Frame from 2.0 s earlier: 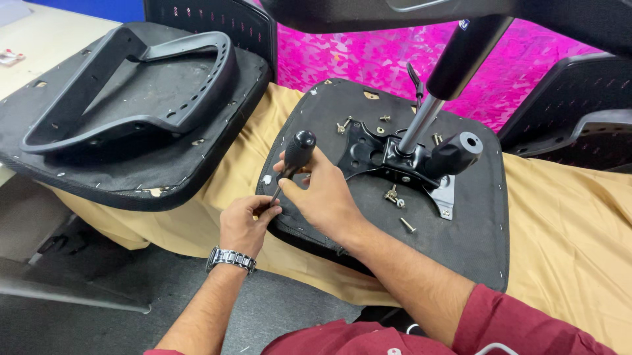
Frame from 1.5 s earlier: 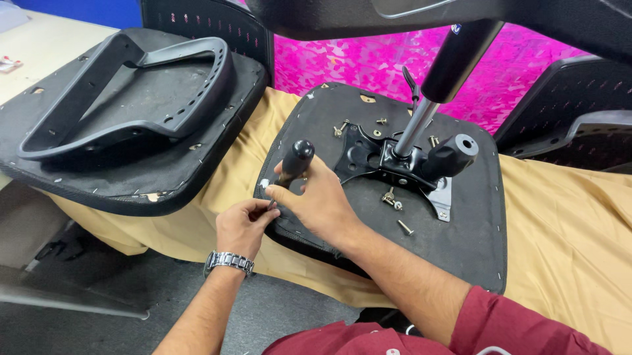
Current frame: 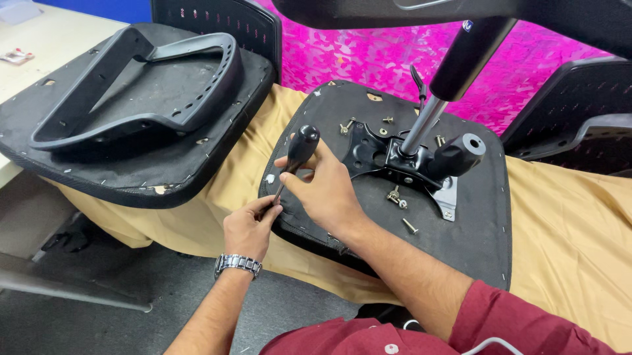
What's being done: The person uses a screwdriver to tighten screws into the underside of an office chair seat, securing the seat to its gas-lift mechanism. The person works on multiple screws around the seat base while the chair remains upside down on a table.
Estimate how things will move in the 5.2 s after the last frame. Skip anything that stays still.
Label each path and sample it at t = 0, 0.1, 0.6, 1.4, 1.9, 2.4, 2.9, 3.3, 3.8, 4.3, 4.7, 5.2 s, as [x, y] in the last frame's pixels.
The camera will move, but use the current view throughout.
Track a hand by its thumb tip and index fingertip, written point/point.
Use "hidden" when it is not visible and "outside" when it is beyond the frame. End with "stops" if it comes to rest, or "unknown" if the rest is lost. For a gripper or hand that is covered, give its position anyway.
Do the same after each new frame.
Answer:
right hand: [283, 176]/[290, 150] [288, 175]/[296, 143] [283, 174]/[296, 150] [292, 171]/[298, 143] [281, 178]/[294, 150] [279, 176]/[292, 156] [268, 173]/[289, 158] [268, 172]/[282, 151] [272, 175]/[283, 154] [276, 176]/[282, 147] [270, 179]/[278, 151] [274, 173]/[286, 147]

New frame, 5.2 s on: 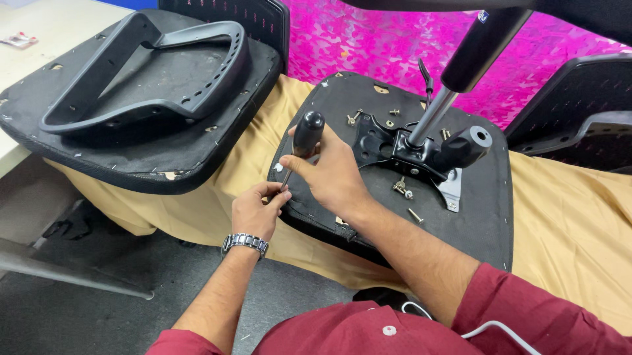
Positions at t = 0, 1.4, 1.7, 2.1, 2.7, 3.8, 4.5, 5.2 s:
right hand: [285, 162]/[297, 136] [296, 156]/[306, 127] [299, 157]/[308, 133] [301, 161]/[307, 133] [289, 166]/[302, 149] [295, 163]/[308, 134] [298, 160]/[305, 134] [285, 166]/[295, 145]

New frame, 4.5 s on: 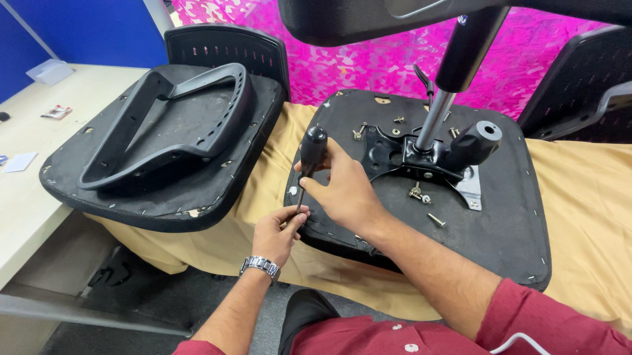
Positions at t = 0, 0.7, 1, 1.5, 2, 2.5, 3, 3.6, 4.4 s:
black-handled screwdriver: [309, 165] [304, 173] [308, 167] [310, 168] [312, 168] [303, 167] [310, 167] [311, 168] [322, 165]
right hand: [303, 181]/[306, 155] [292, 188]/[298, 167] [298, 182]/[306, 158] [295, 182]/[302, 163] [298, 179]/[307, 154] [297, 184]/[303, 161] [303, 183]/[302, 145] [303, 184]/[307, 158] [313, 173]/[321, 144]

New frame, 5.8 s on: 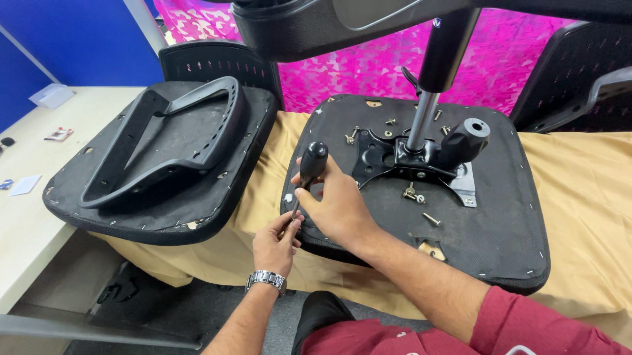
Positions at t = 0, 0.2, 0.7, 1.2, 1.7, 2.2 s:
right hand: [297, 190]/[301, 163] [288, 197]/[298, 182] [294, 192]/[308, 167] [295, 188]/[301, 159] stops

